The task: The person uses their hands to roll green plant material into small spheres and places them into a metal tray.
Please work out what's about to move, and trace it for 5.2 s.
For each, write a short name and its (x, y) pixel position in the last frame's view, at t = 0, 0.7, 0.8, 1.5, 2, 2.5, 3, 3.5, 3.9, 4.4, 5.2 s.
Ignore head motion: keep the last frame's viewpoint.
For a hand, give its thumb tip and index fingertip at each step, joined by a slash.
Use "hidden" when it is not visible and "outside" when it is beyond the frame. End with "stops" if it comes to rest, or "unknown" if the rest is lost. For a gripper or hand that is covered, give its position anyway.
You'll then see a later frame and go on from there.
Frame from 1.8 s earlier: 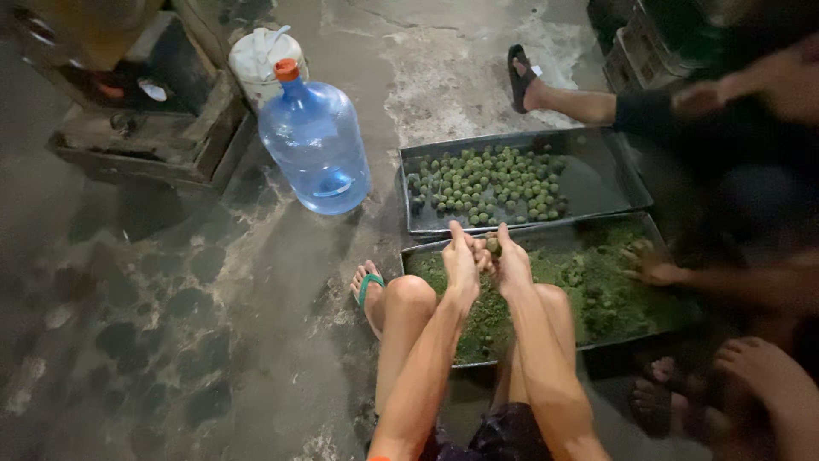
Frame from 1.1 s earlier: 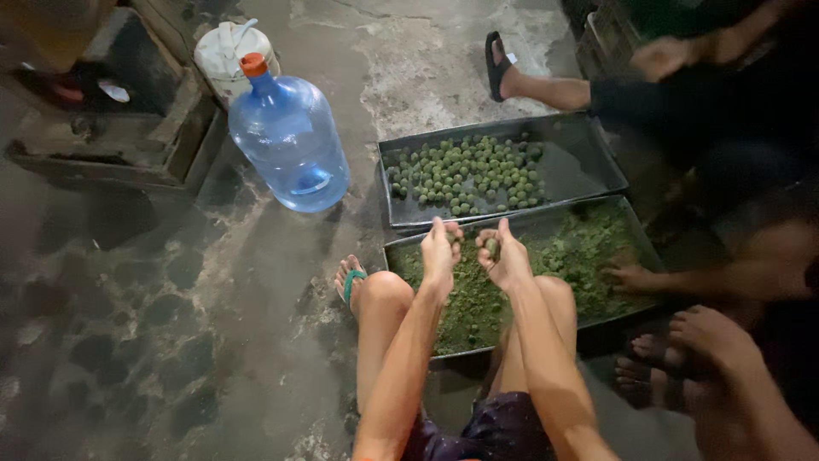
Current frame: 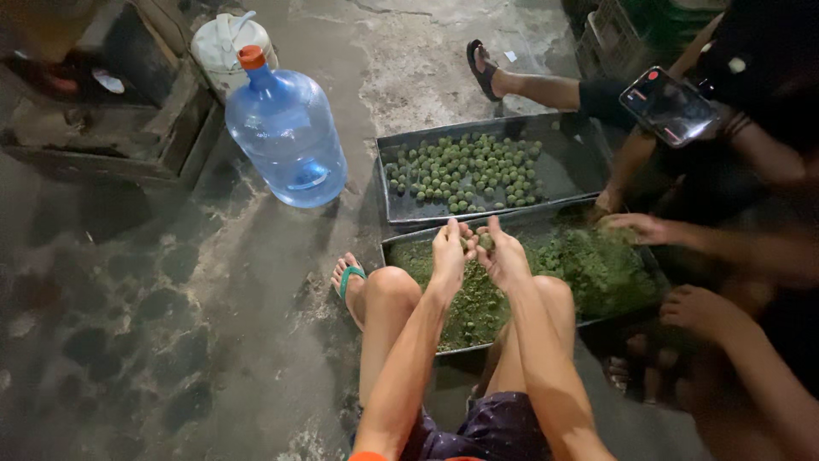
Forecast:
left hand: (447, 218)/(464, 228) (439, 215)/(459, 236) (433, 217)/(451, 241) (430, 218)/(452, 241) (433, 217)/(450, 241) (445, 214)/(460, 232) (447, 216)/(462, 231) (449, 220)/(457, 225) (433, 215)/(453, 236) (428, 215)/(449, 247) (452, 220)/(470, 234)
right hand: (498, 219)/(482, 232) (502, 221)/(487, 239) (504, 216)/(496, 246) (505, 218)/(498, 245) (512, 216)/(503, 240) (509, 220)/(491, 235) (501, 218)/(487, 227) (492, 223)/(480, 227) (508, 218)/(498, 241) (501, 219)/(498, 248) (485, 226)/(475, 232)

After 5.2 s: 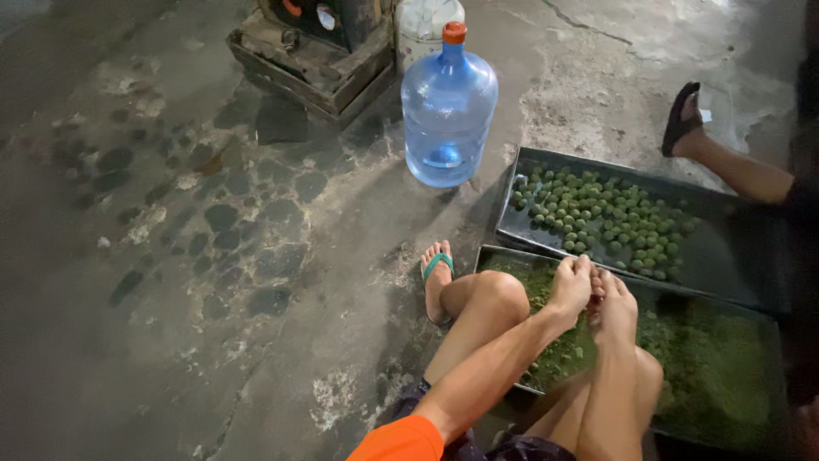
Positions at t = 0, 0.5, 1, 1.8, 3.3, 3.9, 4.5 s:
left hand: (580, 250)/(593, 272) (564, 237)/(577, 265) (556, 236)/(564, 269) (566, 238)/(581, 259) (569, 232)/(578, 263) (576, 238)/(583, 266) (569, 236)/(583, 264)
right hand: (610, 271)/(597, 272) (621, 264)/(600, 279) (631, 267)/(611, 294) (628, 272)/(608, 276) (641, 271)/(621, 299) stops

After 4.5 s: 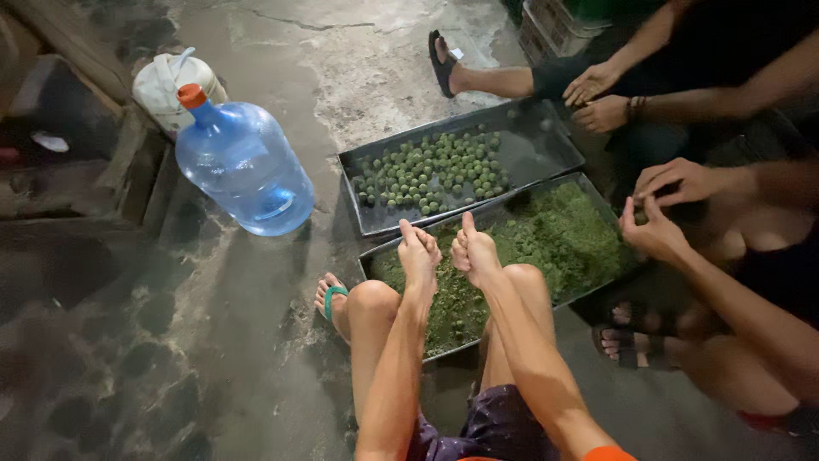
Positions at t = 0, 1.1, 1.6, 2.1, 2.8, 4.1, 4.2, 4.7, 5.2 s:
left hand: (400, 221)/(424, 236) (412, 220)/(431, 238) (408, 219)/(424, 242) (417, 219)/(436, 228) (415, 220)/(432, 235) (403, 219)/(423, 236) stops
right hand: (471, 214)/(467, 245) (468, 217)/(467, 246) (466, 216)/(461, 243) (466, 216)/(458, 239) (465, 218)/(462, 240) (460, 220)/(447, 229) (456, 218)/(443, 230) (431, 221)/(421, 230) (439, 219)/(430, 228)

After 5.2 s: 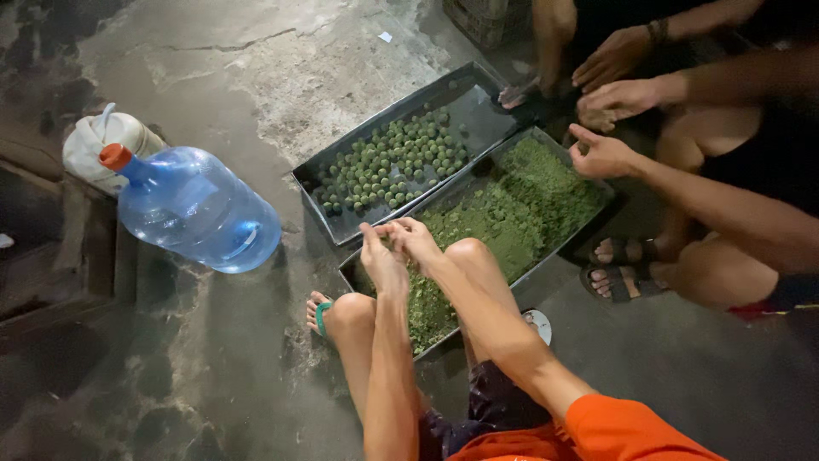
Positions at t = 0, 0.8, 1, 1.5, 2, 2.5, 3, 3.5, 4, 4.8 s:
left hand: (357, 232)/(383, 238) (355, 233)/(377, 238) (349, 236)/(375, 252) (346, 240)/(368, 257) (336, 242)/(366, 262) (340, 249)/(368, 261) (352, 241)/(375, 248) (346, 245)/(375, 252) (362, 242)/(382, 238) (362, 239)/(384, 239)
right hand: (392, 218)/(387, 229) (415, 212)/(415, 236) (413, 216)/(411, 239) (402, 214)/(406, 241) (396, 225)/(405, 250) (396, 221)/(396, 249) (396, 221)/(390, 240) (400, 222)/(391, 239) (405, 224)/(394, 236) (411, 218)/(410, 239)

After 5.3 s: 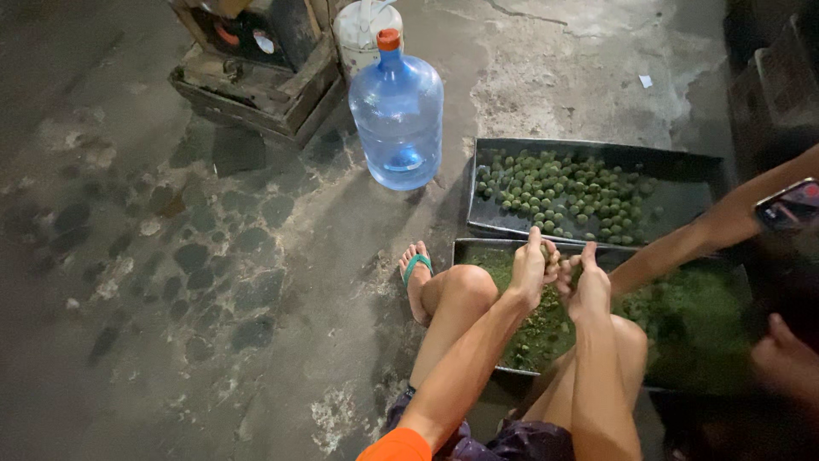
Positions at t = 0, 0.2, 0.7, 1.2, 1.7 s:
left hand: (533, 228)/(550, 250) (528, 228)/(543, 252) (515, 228)/(533, 257) (524, 224)/(536, 254) (527, 227)/(539, 252)

